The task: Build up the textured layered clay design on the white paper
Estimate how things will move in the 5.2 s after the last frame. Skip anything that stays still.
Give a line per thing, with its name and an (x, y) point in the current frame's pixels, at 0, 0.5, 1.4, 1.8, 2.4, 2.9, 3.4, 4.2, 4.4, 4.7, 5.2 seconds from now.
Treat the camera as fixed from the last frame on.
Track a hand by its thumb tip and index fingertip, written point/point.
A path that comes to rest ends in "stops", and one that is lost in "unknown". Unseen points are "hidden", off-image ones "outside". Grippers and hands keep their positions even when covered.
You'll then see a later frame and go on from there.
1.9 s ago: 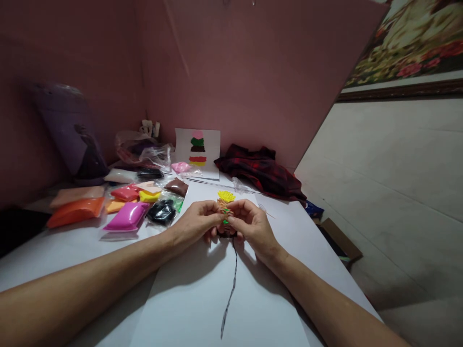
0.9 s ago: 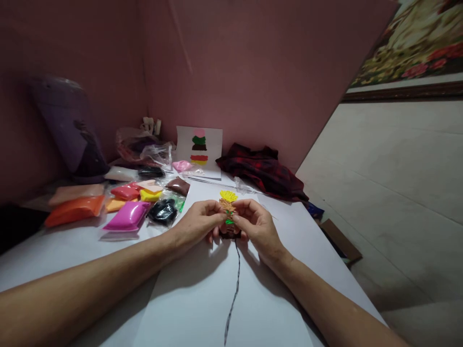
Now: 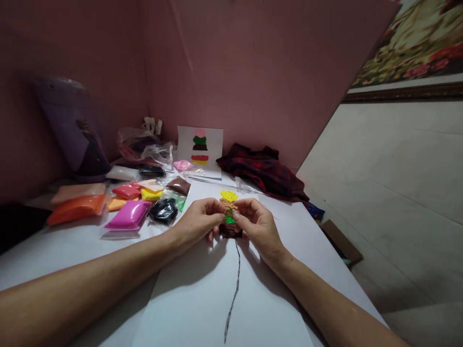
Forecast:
right hand: (232, 213)/(235, 207) (231, 215)/(233, 207) (230, 219)/(230, 211) (231, 220)/(230, 211) (228, 222)/(229, 211) (230, 224)/(228, 212) stops

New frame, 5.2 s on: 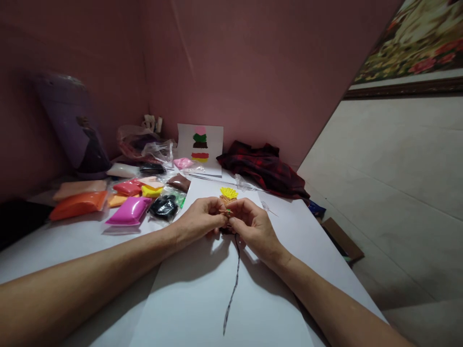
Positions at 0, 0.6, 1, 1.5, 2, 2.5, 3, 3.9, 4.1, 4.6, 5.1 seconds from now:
left hand: (232, 219)/(226, 214) (232, 219)/(225, 214) (230, 220)/(225, 216) (228, 221)/(226, 216) (229, 221)/(225, 216) (228, 221)/(225, 216) (227, 223)/(224, 218) stops

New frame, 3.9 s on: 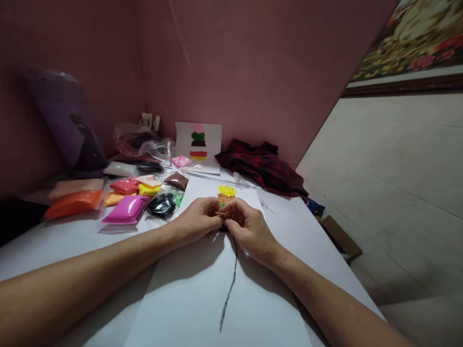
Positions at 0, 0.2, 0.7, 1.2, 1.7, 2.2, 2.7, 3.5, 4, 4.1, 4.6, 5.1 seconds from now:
right hand: (229, 221)/(222, 214) (229, 220)/(222, 215) (230, 221)/(222, 216) (230, 222)/(222, 218) (231, 223)/(222, 219) (232, 224)/(223, 221) (233, 225)/(224, 223) (228, 221)/(222, 213) (227, 217)/(226, 210) (227, 217)/(226, 209) (227, 214)/(229, 207) (227, 213)/(230, 206)

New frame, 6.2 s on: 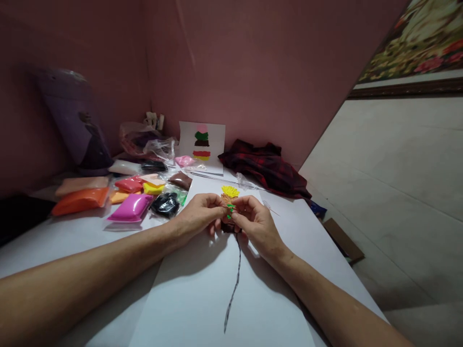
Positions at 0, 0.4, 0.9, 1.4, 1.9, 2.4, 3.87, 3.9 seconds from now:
right hand: (232, 214)/(234, 207) (231, 211)/(235, 206) (237, 205)/(237, 203) (233, 208)/(235, 203) (231, 211)/(233, 206) stops

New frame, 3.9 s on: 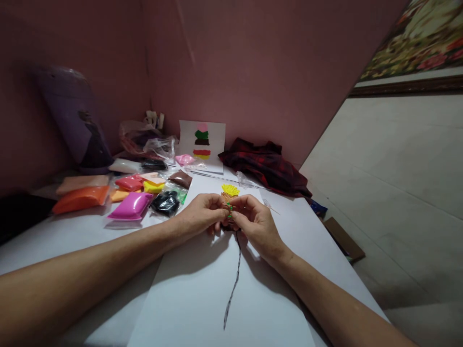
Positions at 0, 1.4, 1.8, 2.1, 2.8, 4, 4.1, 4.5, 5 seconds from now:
right hand: (230, 213)/(230, 207) (231, 216)/(227, 210) (232, 218)/(225, 212) (233, 218)/(225, 213) (233, 219)/(225, 213) (236, 220)/(227, 217) stops

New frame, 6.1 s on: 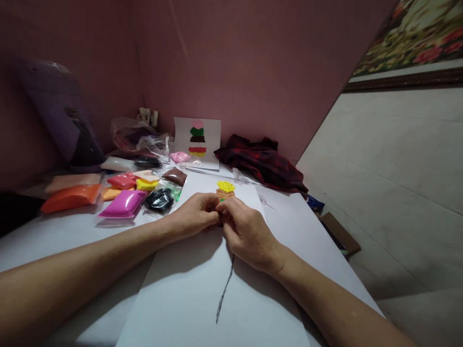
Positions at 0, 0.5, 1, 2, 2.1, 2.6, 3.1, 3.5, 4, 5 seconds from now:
small piece of orange-brown clay: (221, 216) (221, 216) (221, 214) (225, 206) (225, 206) (225, 206) (224, 206) (225, 209) stops
left hand: (219, 218)/(220, 215) (219, 219)/(219, 216) (218, 218)/(222, 214) (227, 211)/(223, 210) (228, 212)/(224, 208) (225, 210)/(222, 209) (227, 207)/(223, 209) (227, 209)/(222, 211) stops
right hand: (229, 223)/(219, 218) (228, 223)/(218, 219) (229, 220)/(219, 215) (228, 209)/(226, 202) (228, 209)/(226, 201) (226, 205)/(228, 199) (223, 206)/(226, 202) (227, 200)/(227, 203) (226, 202)/(228, 206) (226, 206)/(223, 209)

